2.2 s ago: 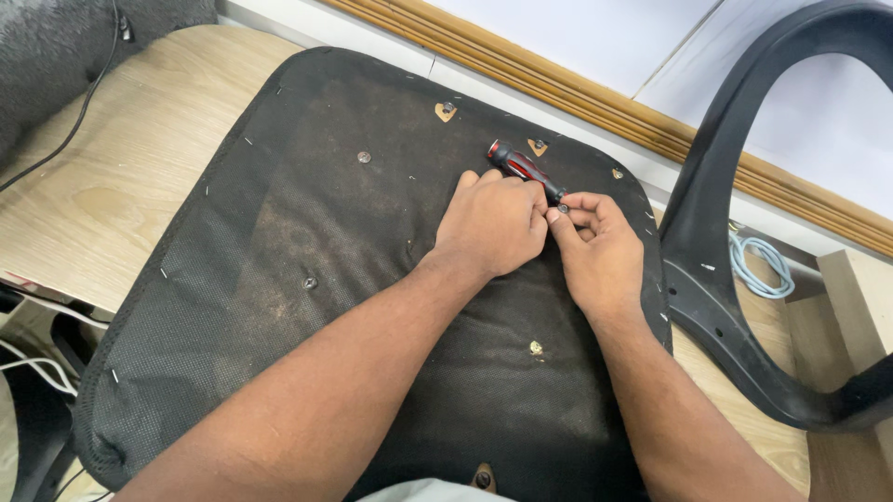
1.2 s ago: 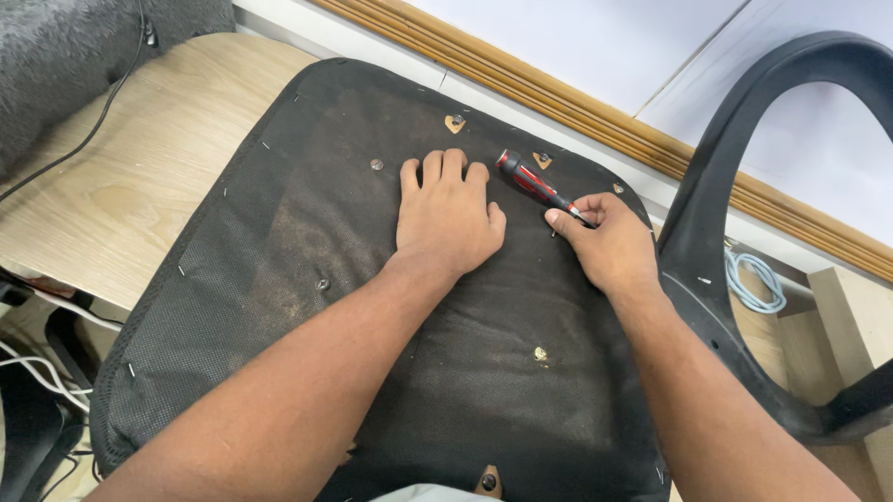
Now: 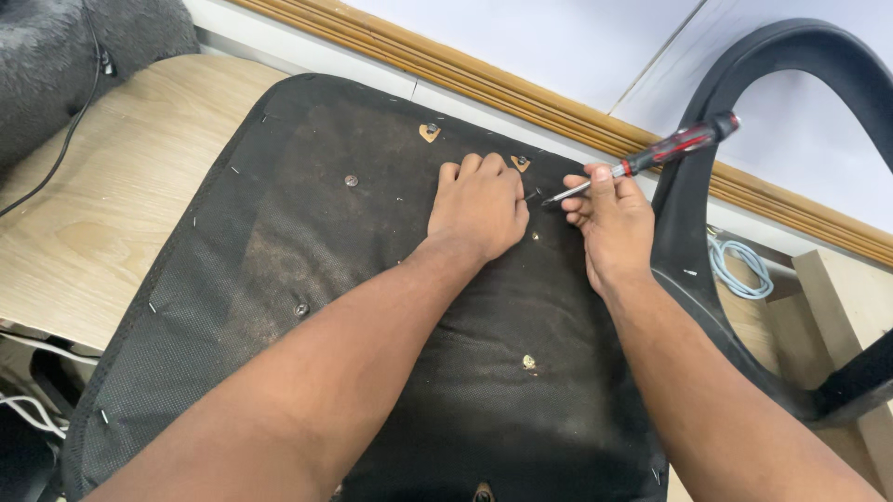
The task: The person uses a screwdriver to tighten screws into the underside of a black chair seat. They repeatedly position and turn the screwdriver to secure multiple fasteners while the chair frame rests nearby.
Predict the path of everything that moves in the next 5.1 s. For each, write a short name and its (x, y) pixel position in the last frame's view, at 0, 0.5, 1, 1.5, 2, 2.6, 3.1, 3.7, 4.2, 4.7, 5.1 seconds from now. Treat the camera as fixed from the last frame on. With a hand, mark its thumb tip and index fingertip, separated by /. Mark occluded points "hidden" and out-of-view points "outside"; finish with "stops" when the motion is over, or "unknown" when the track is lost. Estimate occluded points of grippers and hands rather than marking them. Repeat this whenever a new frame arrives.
red and black screwdriver: (642, 160) (607, 90) (600, 95) (605, 93) (604, 88) (614, 90) (605, 78) (578, 65) (581, 59) (569, 55) (582, 67)
small black screw: (533, 195) (512, 175) (533, 152) (532, 153) (532, 152) (534, 145) (535, 142) hidden hidden hidden hidden
left hand: (520, 204)/(515, 198) (518, 186)/(510, 154) (524, 160)/(522, 156) (525, 161)/(522, 155) (527, 158)/(521, 155) (534, 159)/(525, 151) (535, 156)/(525, 150) stops
right hand: (603, 171)/(586, 172) (566, 109)/(556, 119) (560, 119)/(550, 123) (564, 117)/(559, 114) (552, 130)/(561, 106) (566, 119)/(572, 95) (554, 124)/(559, 98) (536, 122)/(535, 114) (541, 125)/(541, 111) (534, 127)/(536, 113) (534, 125)/(537, 119)

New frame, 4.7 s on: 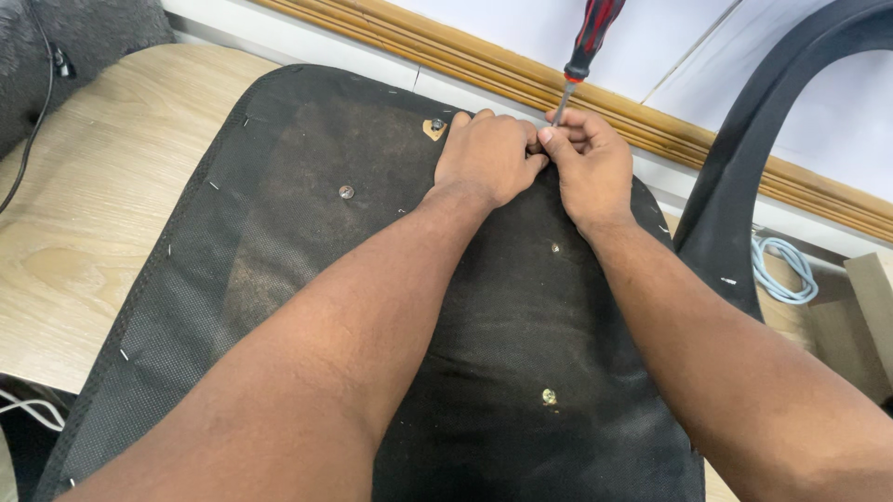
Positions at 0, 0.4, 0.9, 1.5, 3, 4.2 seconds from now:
red and black screwdriver: (580, 60) (595, 71) (590, 75) (585, 70) (587, 67) (607, 71)

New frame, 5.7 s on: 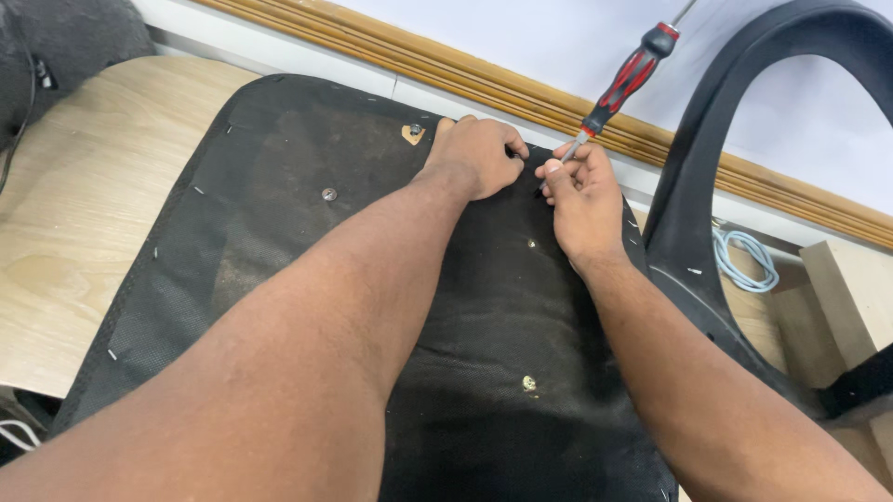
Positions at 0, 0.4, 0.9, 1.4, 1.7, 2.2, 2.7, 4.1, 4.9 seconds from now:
red and black screwdriver: (600, 114) (595, 119) (591, 120) (587, 121) (587, 120) (592, 123) (591, 119) (501, 217) (506, 222)
left hand: (524, 165)/(523, 160) (521, 162)/(522, 161) (523, 166)/(518, 160) (525, 169)/(519, 158) (525, 174)/(504, 161) (522, 168)/(521, 159) (523, 166)/(517, 159) (490, 157)/(485, 140) (502, 164)/(489, 146)
right hand: (551, 164)/(556, 156) (548, 168)/(554, 160) (546, 171)/(551, 162) (547, 173)/(550, 166) (546, 172)/(549, 164) (553, 171)/(552, 162) (571, 167)/(561, 167) (526, 220)/(527, 206) (508, 162)/(522, 147)

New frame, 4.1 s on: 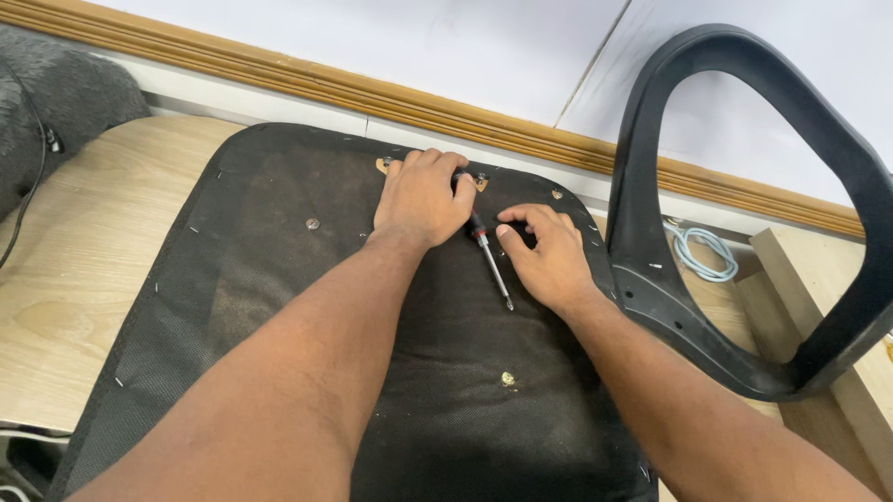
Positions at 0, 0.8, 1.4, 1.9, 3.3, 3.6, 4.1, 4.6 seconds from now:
right hand: (503, 235)/(504, 223) (483, 183)/(496, 169) (483, 184)/(491, 162) (485, 186)/(490, 168) (486, 186)/(497, 169) (487, 187)/(503, 163) (489, 181)/(492, 159) (485, 183)/(499, 163)

